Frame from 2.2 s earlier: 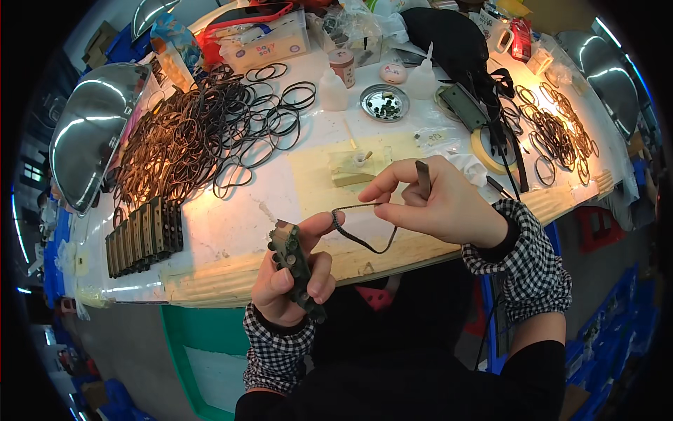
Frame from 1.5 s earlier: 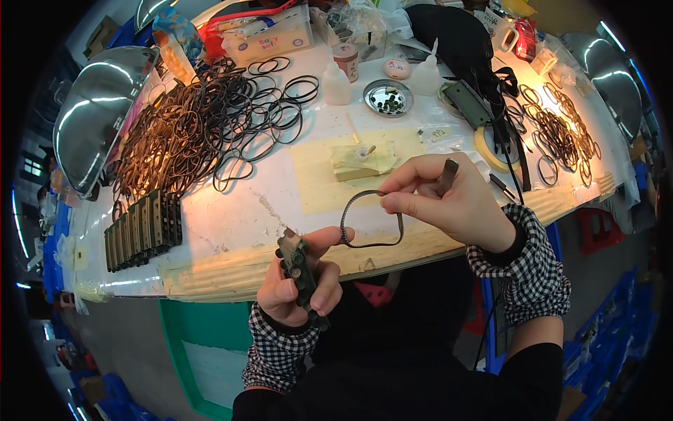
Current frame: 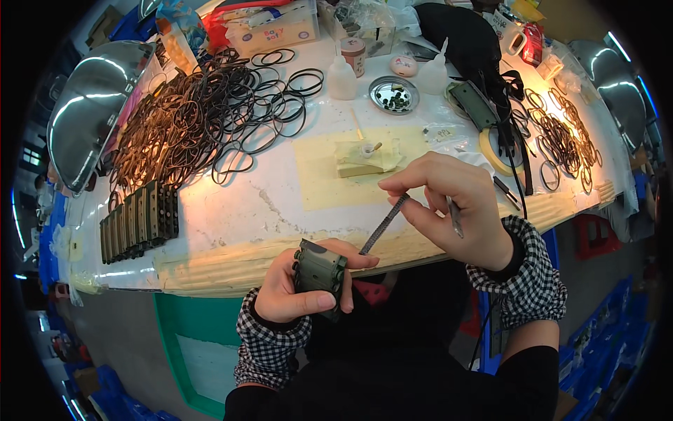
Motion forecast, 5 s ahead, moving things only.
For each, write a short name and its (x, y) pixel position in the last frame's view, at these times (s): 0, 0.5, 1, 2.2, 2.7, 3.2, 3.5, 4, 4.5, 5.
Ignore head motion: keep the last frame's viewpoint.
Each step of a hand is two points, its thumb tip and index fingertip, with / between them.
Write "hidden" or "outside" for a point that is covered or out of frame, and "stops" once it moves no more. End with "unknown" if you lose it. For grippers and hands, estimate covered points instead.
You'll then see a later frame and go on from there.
dark green model tank hull: (319, 276) (307, 265) (337, 267) (295, 262) (330, 246) stops
black rubber track loop: (384, 224) (373, 240) (383, 222) (364, 224) (343, 228) (343, 228) (340, 229) (337, 226) (329, 228) (327, 229)
metal tweezers: (454, 216) (469, 214) (442, 234) (437, 189) (406, 206) (397, 222) (395, 220) (400, 219) (389, 256) (395, 252)
left hand: (328, 302)/(359, 259) (319, 288)/(343, 240) (346, 287)/(370, 237) (278, 257)/(304, 208) (319, 235)/(334, 212) (320, 237)/(329, 213) (315, 240)/(325, 210) (317, 238)/(321, 209) (308, 236)/(321, 213) (305, 228)/(319, 192)
right hand: (407, 203)/(391, 185) (405, 253)/(391, 226) (392, 221)/(366, 206) (380, 211)/(377, 208) (352, 221)/(356, 218) (349, 219)/(350, 213) (347, 226)/(349, 218) (347, 226)/(342, 213) (343, 228)/(332, 213) (346, 231)/(332, 215)

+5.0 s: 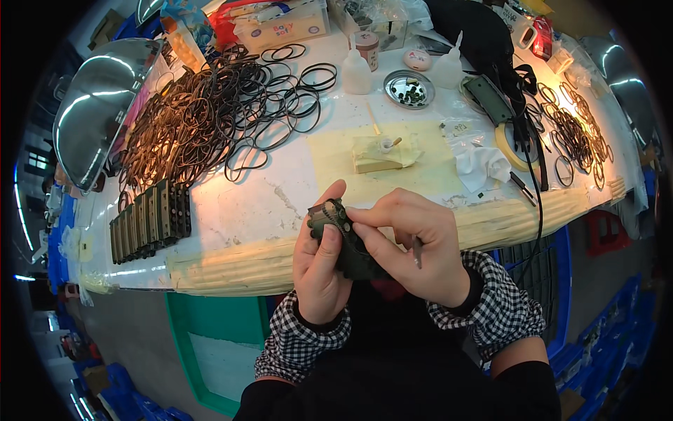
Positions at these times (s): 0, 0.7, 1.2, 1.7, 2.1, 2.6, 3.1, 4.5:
dark green model tank hull: (345, 241) (349, 242) (348, 243) (347, 245) (340, 243) (337, 241) (338, 240) (324, 245)
black rubber track loop: (346, 226) (356, 233) (349, 233) (349, 233) (350, 236) (357, 231) (359, 232) (338, 251)
metal tweezers: (416, 249) (416, 267) (426, 258) (413, 278) (409, 281) (430, 275) (426, 259) (367, 307)
left hand: (324, 226)/(336, 188) (336, 233)/(342, 195) (319, 231)/(337, 202) (323, 234)/(342, 206) (326, 239)/(341, 213) (351, 244)/(352, 220) (359, 241)/(352, 218) (317, 245)/(337, 232)
right hand: (366, 229)/(352, 212) (370, 239)/(360, 221) (372, 236)/(358, 216) (370, 245)/(360, 221) (370, 249)/(358, 225) (369, 252)/(378, 241) (364, 255)/(378, 252) (335, 273)/(351, 267)

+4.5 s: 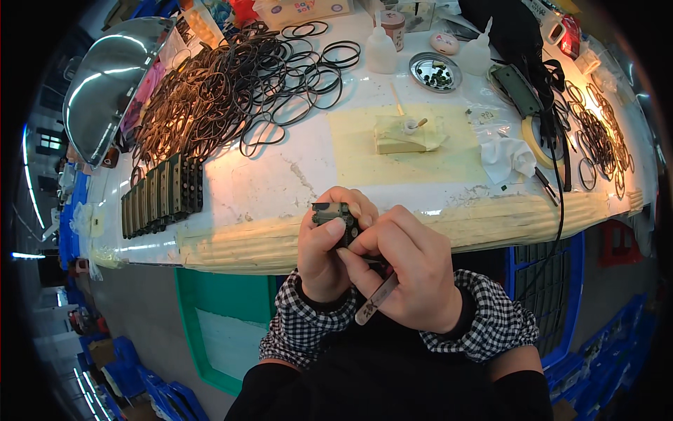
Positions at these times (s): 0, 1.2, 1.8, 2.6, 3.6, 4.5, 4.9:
dark green model tank hull: (339, 226) (336, 223) (334, 222) (338, 224) (337, 217) stops
black rubber track loop: (352, 234) (344, 224) (342, 225) (344, 225) (344, 216) stops
metal tweezers: (379, 296) (420, 294) (426, 291) (415, 310) (424, 275) (421, 284) (423, 269)
left hand: (331, 226)/(352, 214) (303, 195)/(322, 192) (307, 193)/(326, 186) (307, 188)/(326, 182) (307, 188)/(332, 186) (300, 183)/(317, 174) (305, 185)/(324, 178)
right hand: (348, 257)/(365, 251) (390, 260)/(389, 249) (384, 262)/(380, 250) (388, 271)/(387, 263) (378, 261)/(383, 249) (383, 250)/(380, 241) (380, 259)/(388, 244)

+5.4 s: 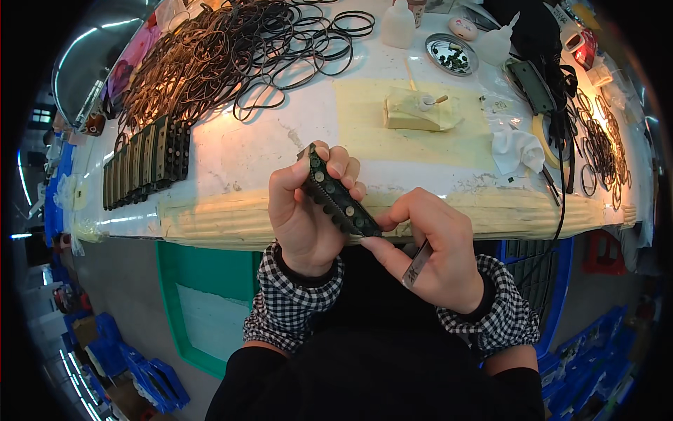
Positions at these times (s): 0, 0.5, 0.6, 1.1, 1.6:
black rubber track loop: (342, 196) (341, 193) (342, 191) (349, 197) (374, 186)
metal tweezers: (417, 262) (419, 270) (422, 268) (422, 267) (460, 217)
left hand: (296, 164)/(319, 155) (296, 161)/(316, 151) (296, 165)/(319, 154) (309, 181)/(330, 167) (372, 200)/(363, 180)
right hand: (373, 246)/(390, 226) (379, 240)/(391, 226) (382, 239)/(393, 226) (383, 240)/(390, 219) (388, 199)/(391, 189)

